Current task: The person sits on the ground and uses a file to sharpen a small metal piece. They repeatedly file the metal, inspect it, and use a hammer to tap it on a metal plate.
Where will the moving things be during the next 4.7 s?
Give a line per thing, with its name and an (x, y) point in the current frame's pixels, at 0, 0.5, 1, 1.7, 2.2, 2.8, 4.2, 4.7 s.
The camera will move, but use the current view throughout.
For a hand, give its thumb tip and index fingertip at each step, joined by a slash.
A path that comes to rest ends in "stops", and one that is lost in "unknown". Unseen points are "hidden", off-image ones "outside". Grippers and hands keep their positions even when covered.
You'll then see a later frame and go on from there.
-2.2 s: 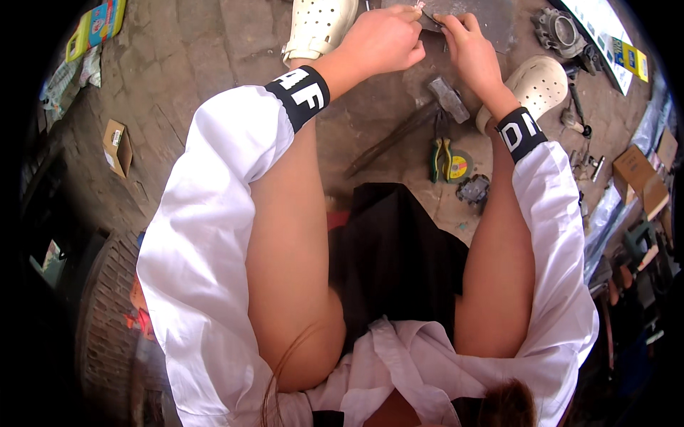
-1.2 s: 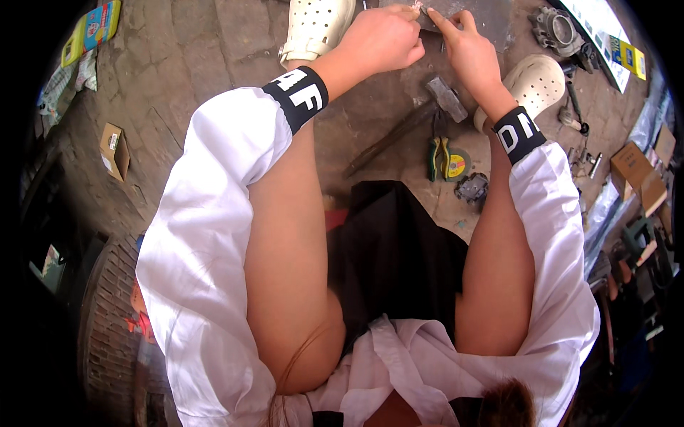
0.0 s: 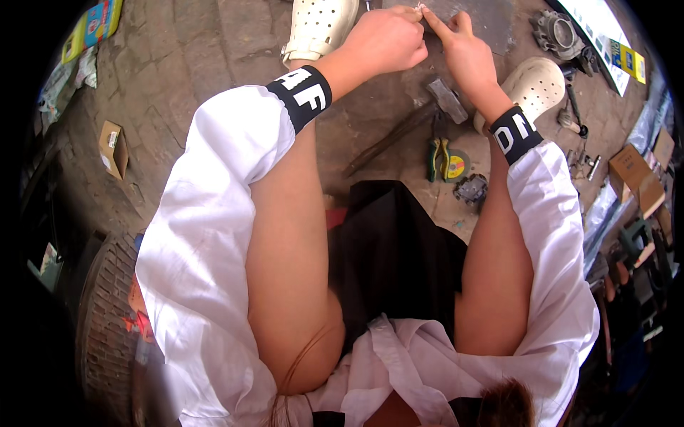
right hand: (449, 43)/(428, 10) (452, 40)/(434, 10) (450, 48)/(429, 13) (452, 46)/(432, 14) (456, 32)/outside (451, 43)/(429, 12) (458, 31)/outside (442, 18)/(447, 18)

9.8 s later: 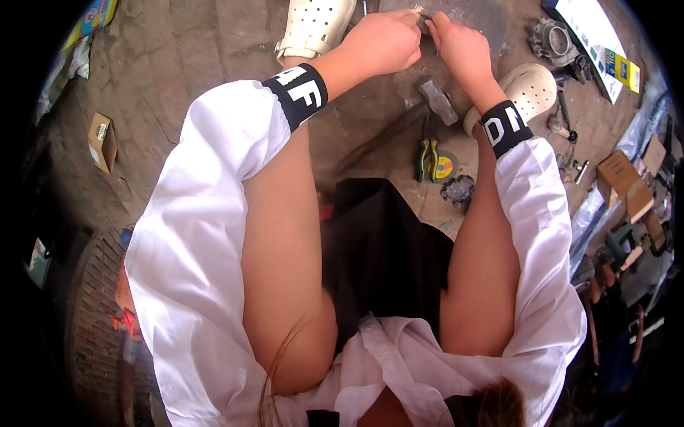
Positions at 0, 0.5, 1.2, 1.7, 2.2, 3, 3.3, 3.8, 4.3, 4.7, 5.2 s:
thin flat steel blade: (427, 18) (450, 17) (443, 20) (450, 20) (434, 14) (424, 14) stops
left hand: (412, 48)/(408, 35) (403, 23)/(404, 13) (410, 10)/(415, 6) (401, 14)/(406, 9) (384, 33)/(404, 17) (389, 40)/(411, 10) (391, 43)/(413, 9) (389, 42)/(410, 5) (383, 41)/(407, 9) (386, 44)/(408, 9) (389, 43)/(409, 9)
right hand: (428, 26)/(443, 27) (443, 17)/(454, 19) (429, 16)/(431, 9) (437, 19)/(435, 16) (428, 13)/(437, 18) (423, 17)/(436, 21) (425, 18)/(440, 22) (421, 17)/(438, 22) (416, 15)/(434, 19) (419, 16)/(438, 21) (421, 17)/(438, 21)

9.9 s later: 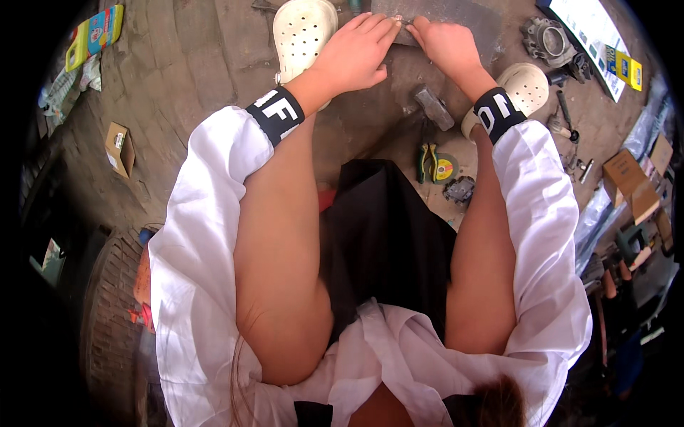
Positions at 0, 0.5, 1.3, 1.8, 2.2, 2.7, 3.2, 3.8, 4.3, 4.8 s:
small copper-colored metal piece: (398, 19) (397, 15) (394, 20) (395, 23) (413, 24) (454, 70) (453, 81) (463, 73) (477, 58) (472, 56)
thin flat steel blade: (409, 23) (409, 21) (409, 25) (446, 16) (446, 19) (516, 72) (503, 88) (518, 89) (521, 80) (519, 74)
left hand: (381, 60)/(397, 21) (381, 61)/(398, 21) (383, 57)/(398, 21) (391, 26)/(387, 20) (399, 27)/(398, 21) (429, 82)/(437, 64) (429, 81)/(435, 66) (447, 73)/(453, 55) (458, 65)/(466, 52) (453, 55)/(460, 42)
right hand: (409, 27)/(427, 30) (410, 28)/(427, 31) (410, 31)/(427, 33) (420, 20)/(432, 26) (423, 27)/(426, 21) (475, 74)/(459, 67) (461, 91)/(445, 77) (477, 76)/(465, 70) (480, 69)/(479, 76) (471, 69)/(478, 78)

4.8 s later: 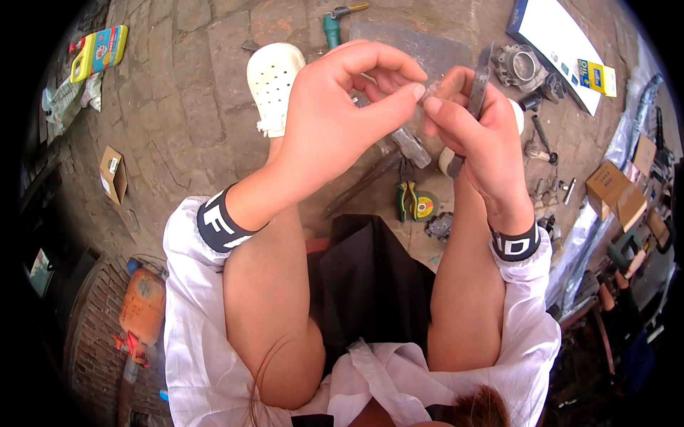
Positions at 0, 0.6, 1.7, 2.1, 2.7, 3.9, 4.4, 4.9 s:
small copper-colored metal piece: (430, 91) (427, 73) (432, 83) (430, 73) (424, 94) (401, 42) (404, 52) (403, 72)
thin flat steel blade: (476, 101) (470, 87) (477, 82) (477, 79) (471, 102) (419, 66) (417, 68) (465, 41)
left hand: (411, 92)/(417, 78) (416, 77)/(420, 72) (412, 77)/(428, 82) (407, 73)/(420, 74) (408, 99)/(419, 101) (388, 48)/(395, 53) (389, 59)/(400, 56) (391, 76)/(396, 76)
right hand: (429, 103)/(437, 111) (424, 87)/(429, 95) (433, 80)/(427, 77) (437, 69)/(429, 71) (422, 104)/(423, 99) (420, 73)/(419, 62) (415, 76)/(414, 59) (457, 56)/(455, 45)

